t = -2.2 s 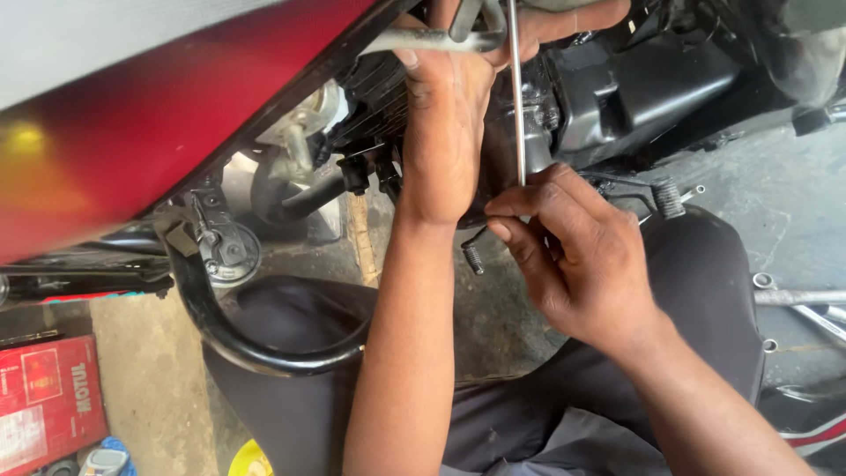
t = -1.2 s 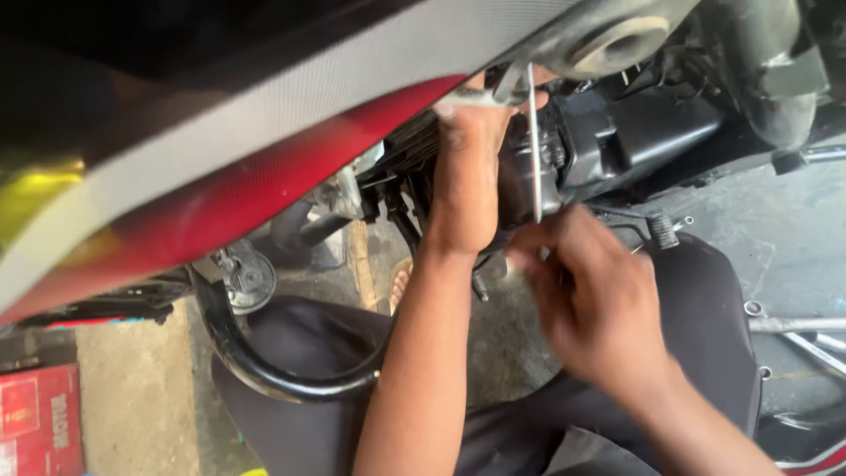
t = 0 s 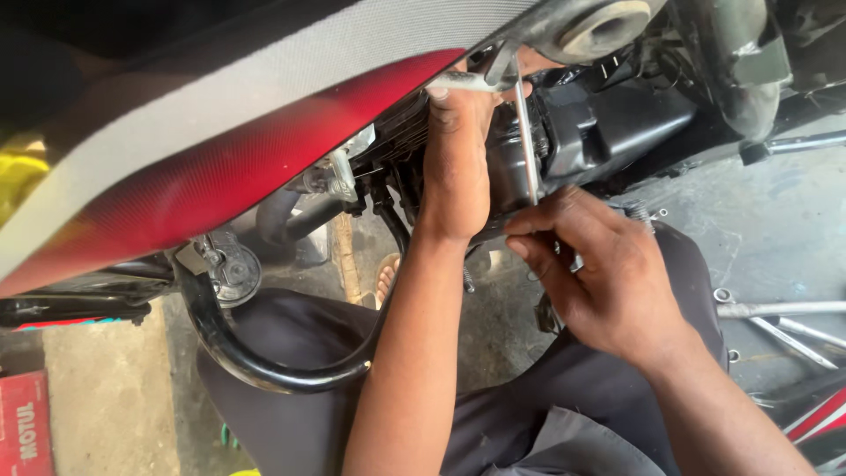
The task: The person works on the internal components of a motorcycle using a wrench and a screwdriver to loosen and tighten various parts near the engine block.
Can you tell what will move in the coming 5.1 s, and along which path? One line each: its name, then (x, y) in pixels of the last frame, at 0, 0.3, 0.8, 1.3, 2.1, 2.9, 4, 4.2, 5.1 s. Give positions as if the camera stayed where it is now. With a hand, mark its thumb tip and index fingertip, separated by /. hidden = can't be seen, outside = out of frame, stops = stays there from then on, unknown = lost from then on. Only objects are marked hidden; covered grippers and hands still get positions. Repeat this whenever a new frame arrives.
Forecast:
long silver wrench: (526, 135) (516, 144) (522, 139) (511, 144) (512, 148) (485, 152) (493, 157) (508, 169) (498, 172)
left hand: (434, 105)/(510, 94) (437, 87)/(518, 50) (444, 104)/(528, 80) (441, 92)/(519, 69) (441, 93)/(525, 74) (474, 67)/(525, 54) (418, 114)/(545, 60) (424, 111)/(557, 74) (434, 114)/(541, 74)
right hand: (514, 247)/(518, 230) (472, 260)/(490, 249) (496, 246)/(505, 229) (469, 258)/(485, 242) (471, 268)/(486, 247) (465, 262)/(471, 243) (482, 270)/(492, 253) (494, 273)/(507, 255) (507, 271)/(519, 251)

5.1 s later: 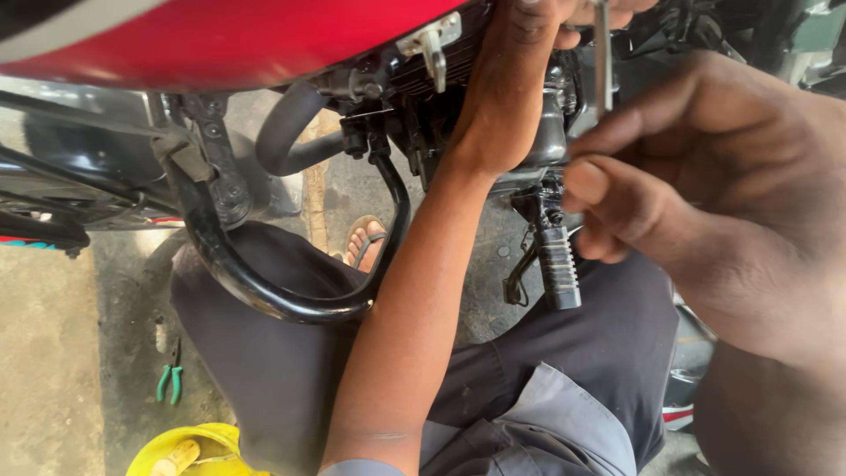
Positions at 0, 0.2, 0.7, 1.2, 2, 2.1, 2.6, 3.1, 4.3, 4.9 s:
long silver wrench: (603, 66) (579, 67) (592, 73) (572, 74) (561, 66) (555, 67) (574, 89) (638, 46) (563, 84) (575, 86)
left hand: (526, 5)/(614, 1) outside (540, 4)/(609, 16) (547, 0)/(614, 3) outside outside outside/(606, 4) outside outside outside
right hand: (590, 176)/(600, 159) (538, 190)/(551, 183) (557, 184)/(568, 176) (529, 184)/(540, 171) (521, 182)/(530, 170) (517, 186)/(528, 171) (548, 181)/(557, 178) (634, 135)/(626, 172) (522, 181)/(538, 167) (520, 172)/(540, 155)

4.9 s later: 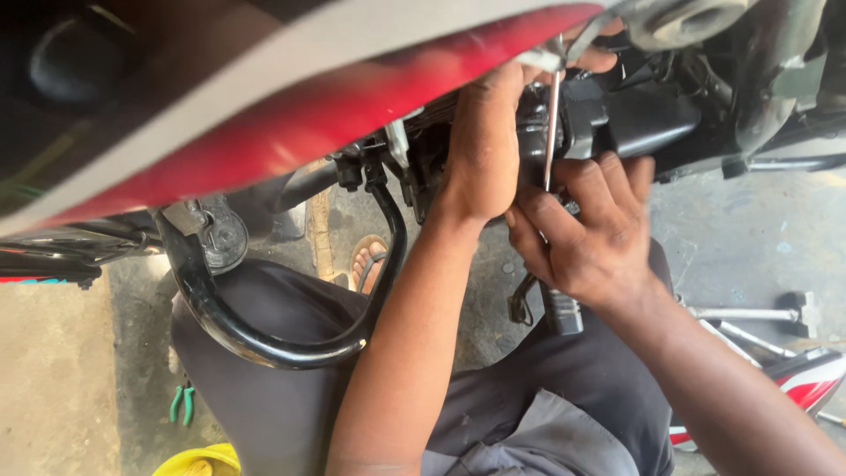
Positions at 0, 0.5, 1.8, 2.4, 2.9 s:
long silver wrench: (551, 130) (579, 103) (522, 108) (549, 113) (568, 108)
left hand: (517, 51)/(590, 37) (495, 54)/(563, 66) (502, 37)/(593, 41) (508, 25)/(608, 65) (507, 32)/(589, 45)
right hand: (503, 212)/(521, 196) (524, 209)/(585, 169) (438, 217)/(497, 170) (500, 216)/(516, 202) (502, 216)/(559, 196)

